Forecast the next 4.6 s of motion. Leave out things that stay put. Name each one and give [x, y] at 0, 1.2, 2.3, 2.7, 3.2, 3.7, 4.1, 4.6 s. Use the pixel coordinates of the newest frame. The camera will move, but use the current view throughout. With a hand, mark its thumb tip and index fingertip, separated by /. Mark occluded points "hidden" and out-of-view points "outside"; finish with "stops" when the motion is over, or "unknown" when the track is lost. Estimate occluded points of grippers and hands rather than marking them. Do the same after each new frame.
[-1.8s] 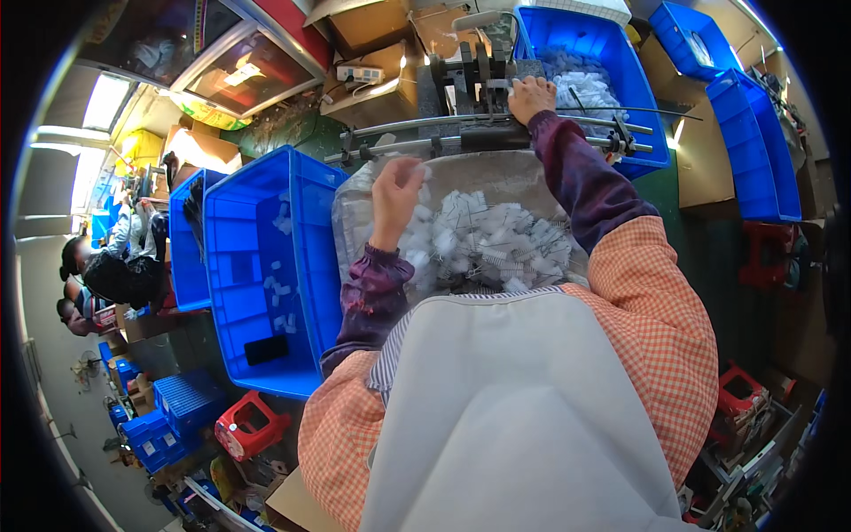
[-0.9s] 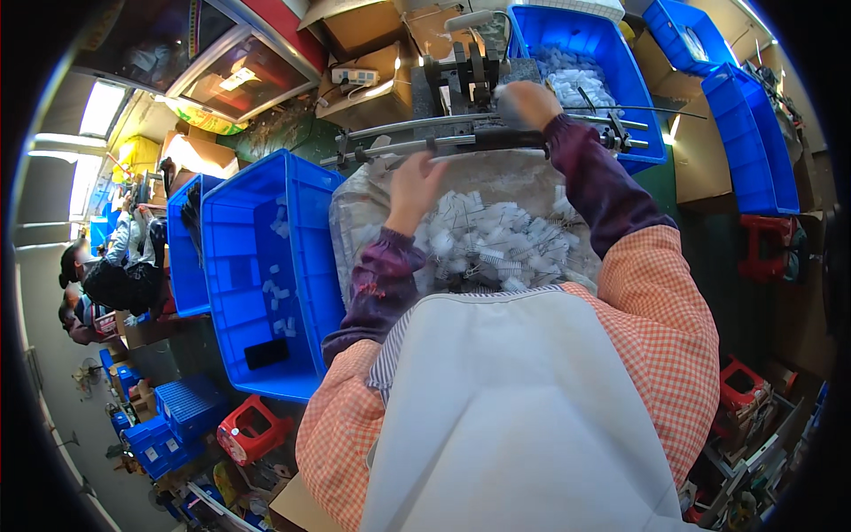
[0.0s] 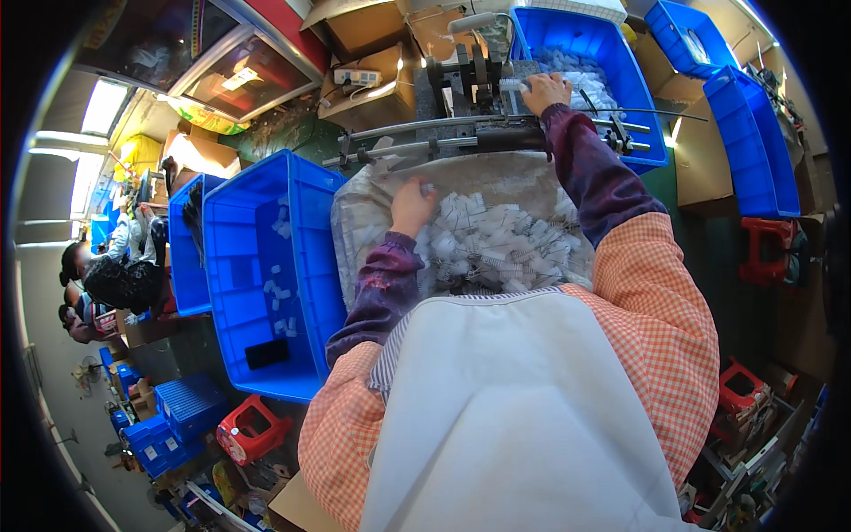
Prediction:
small white wire-stem brush: [511, 85] [561, 30] hidden hidden hidden hidden hidden hidden
small white wire-stem brush: [427, 189] [456, 160] [501, 83] [505, 84] [492, 85] [511, 84] [580, 30] hidden
small white wire-stem brush: hidden hidden [427, 214] [430, 213] [442, 203] [440, 187] [451, 182] [508, 96]
left hand: [432, 191]/[422, 183] [454, 158]/[448, 152] [423, 218]/[415, 214] [422, 215]/[417, 212] [440, 195]/[439, 189] [441, 188]/[443, 181] [456, 181]/[457, 171] [439, 180]/[427, 174]
right hand: [523, 88]/[529, 83] [566, 50]/[577, 44] [509, 86]/[507, 81] [513, 85]/[514, 81] [492, 93]/[499, 90] [526, 89]/[526, 85] [557, 59]/[564, 49] [515, 104]/[508, 97]

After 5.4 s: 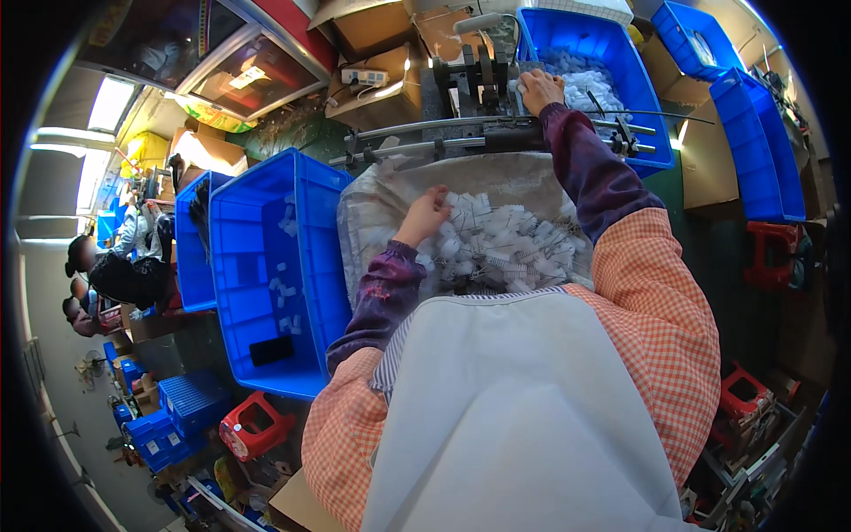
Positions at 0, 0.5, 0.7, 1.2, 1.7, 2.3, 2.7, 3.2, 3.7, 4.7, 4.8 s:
small white wire-stem brush: [515, 86] [512, 86] [518, 86] [496, 86] [519, 86] hidden hidden hidden hidden hidden hidden
small white wire-stem brush: hidden hidden hidden hidden [434, 167] [485, 143] [514, 87] [510, 86] [516, 86] [518, 86] hidden
left hand: [448, 209]/[445, 193] [451, 201]/[449, 187] [456, 201]/[454, 190] [450, 194]/[451, 188] [432, 162]/[430, 155] [475, 154]/[467, 146] [474, 215]/[471, 204] [471, 206]/[471, 201] [466, 208]/[465, 199] [465, 184]/[468, 178] [463, 177]/[466, 171]
right hand: [522, 86]/[521, 81] [521, 88]/[519, 81] [528, 90]/[531, 82] [498, 93]/[505, 89] [534, 90]/[535, 86] [498, 144]/[484, 136] [522, 89]/[521, 86] [519, 88]/[517, 82] [528, 91]/[534, 86] [540, 89]/[538, 85] [553, 77]/[552, 72]

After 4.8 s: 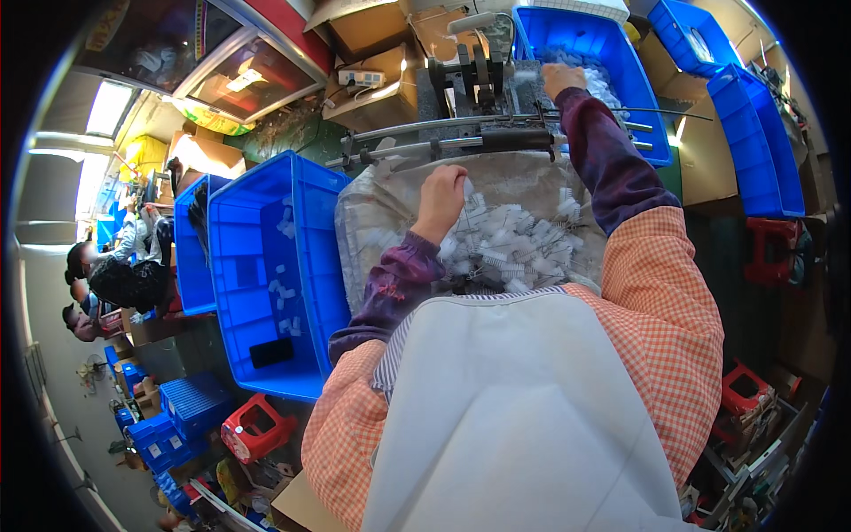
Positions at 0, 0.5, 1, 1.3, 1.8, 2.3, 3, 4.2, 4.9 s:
small white wire-stem brush: [467, 186] [489, 147] [511, 86] [509, 85] [514, 85] [488, 86] [563, 34] hidden hidden
small white wire-stem brush: hidden hidden hidden hidden hidden hidden [455, 193] [509, 85] [493, 85]
left hand: [461, 176]/[464, 171] [479, 156]/[475, 149] [479, 203]/[479, 196] [482, 202]/[479, 198] [478, 194]/[479, 192] [476, 187]/[475, 184] [452, 190]/[454, 184] [463, 200]/[457, 190] [465, 181]/[465, 170]
right hand: [551, 75]/[550, 70] [494, 144]/[486, 137] [518, 88]/[516, 83] [517, 87]/[513, 82] [524, 93]/[531, 87] [496, 92]/[501, 88] [564, 56]/[571, 46] [518, 88]/[515, 82] [502, 94]/[509, 88]

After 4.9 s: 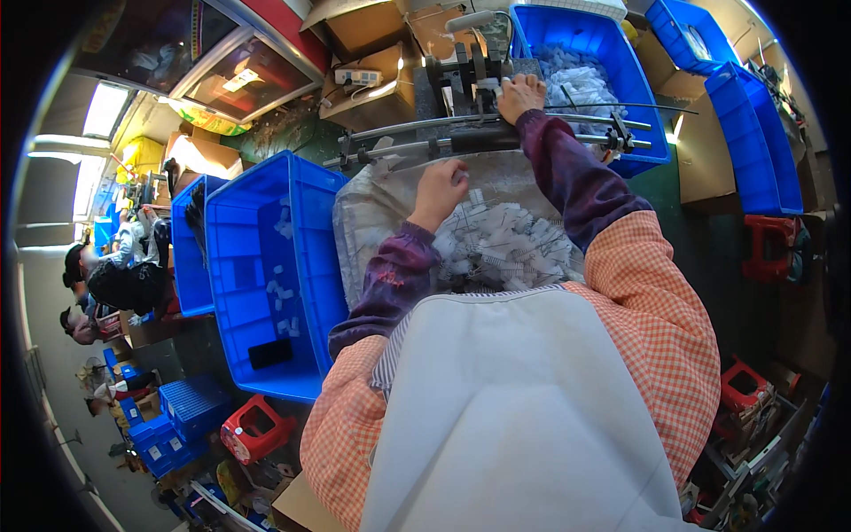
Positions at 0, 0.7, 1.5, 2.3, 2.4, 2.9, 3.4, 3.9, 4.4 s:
small white wire-stem brush: [491, 84] [514, 83] hidden hidden hidden hidden hidden hidden hidden
small white wire-stem brush: [460, 176] [463, 162] [507, 83] [502, 83] [502, 83] [491, 84] [507, 84] hidden hidden
small white wire-stem brush: hidden hidden hidden hidden hidden [436, 183] [445, 173] [478, 150] [510, 83]
left hand: [463, 180]/[463, 169] [466, 161]/[463, 155] [456, 220]/[443, 223] [449, 203]/[445, 201] [448, 203]/[444, 201] [427, 179]/[421, 180] [430, 172]/[428, 172] [465, 150]/[463, 151] [406, 215]/[390, 219]
right hand: [500, 93]/[507, 87] [539, 78]/[540, 75] [515, 85]/[512, 82] [506, 83]/[504, 78] [508, 83]/[508, 78] [502, 92]/[509, 88] [522, 88]/[525, 85] [514, 105]/[506, 88] [520, 85]/[516, 81]

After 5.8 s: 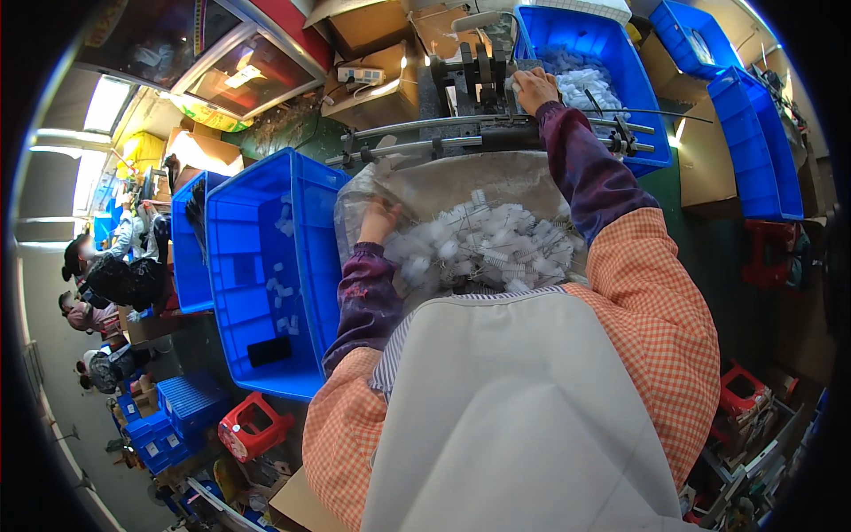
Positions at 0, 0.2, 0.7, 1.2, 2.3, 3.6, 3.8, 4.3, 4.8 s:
small white wire-stem brush: hidden hidden hidden hidden [519, 89] [516, 85] [505, 84] [502, 83] [580, 23]
small white wire-stem brush: hidden hidden hidden hidden hidden hidden hidden [412, 211] [467, 182]
left hand: [399, 205]/[384, 200] [401, 206]/[386, 202] [402, 209]/[390, 203] [396, 206]/[391, 207] [407, 217]/[382, 207] [438, 207]/[427, 192] [435, 212]/[425, 203] [418, 232]/[421, 225] [456, 180]/[456, 174]
right hand: [518, 86]/[516, 81] [517, 85]/[517, 79] [513, 92]/[521, 87] [520, 91]/[523, 85] [523, 98]/[517, 92] [526, 92]/[534, 85] [513, 92]/[520, 87] [517, 91]/[521, 87] [551, 65]/[559, 54]

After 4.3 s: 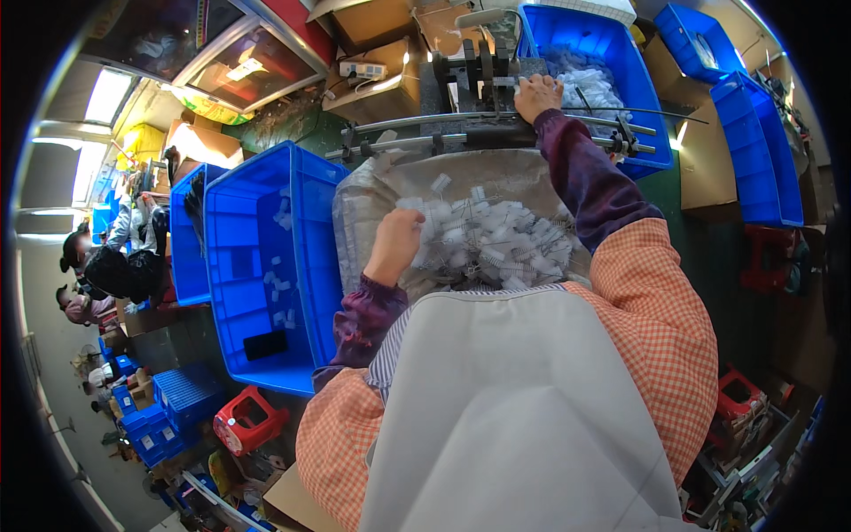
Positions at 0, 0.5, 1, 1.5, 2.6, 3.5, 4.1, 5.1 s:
small white wire-stem brush: [504, 81] [584, 23] hidden hidden hidden hidden hidden hidden
small white wire-stem brush: [411, 206] [467, 178] [524, 82] [513, 82] [498, 82] hidden hidden hidden
small white wire-stem brush: hidden hidden hidden hidden [433, 192] [504, 117] [513, 82] [494, 83]
left hand: [417, 228]/[420, 220] [456, 177]/[456, 170] [451, 214]/[447, 196] [448, 216]/[446, 206] [423, 192]/[424, 185] [473, 169]/[463, 159] [453, 195]/[452, 186] [456, 178]/[457, 166]
right hand: [519, 89]/[523, 85] [554, 64]/[562, 53] [529, 84]/[525, 81] [520, 82]/[518, 80] [512, 89]/[516, 84] [511, 116]/[503, 112] [520, 83]/[519, 79] [507, 90]/[512, 84]

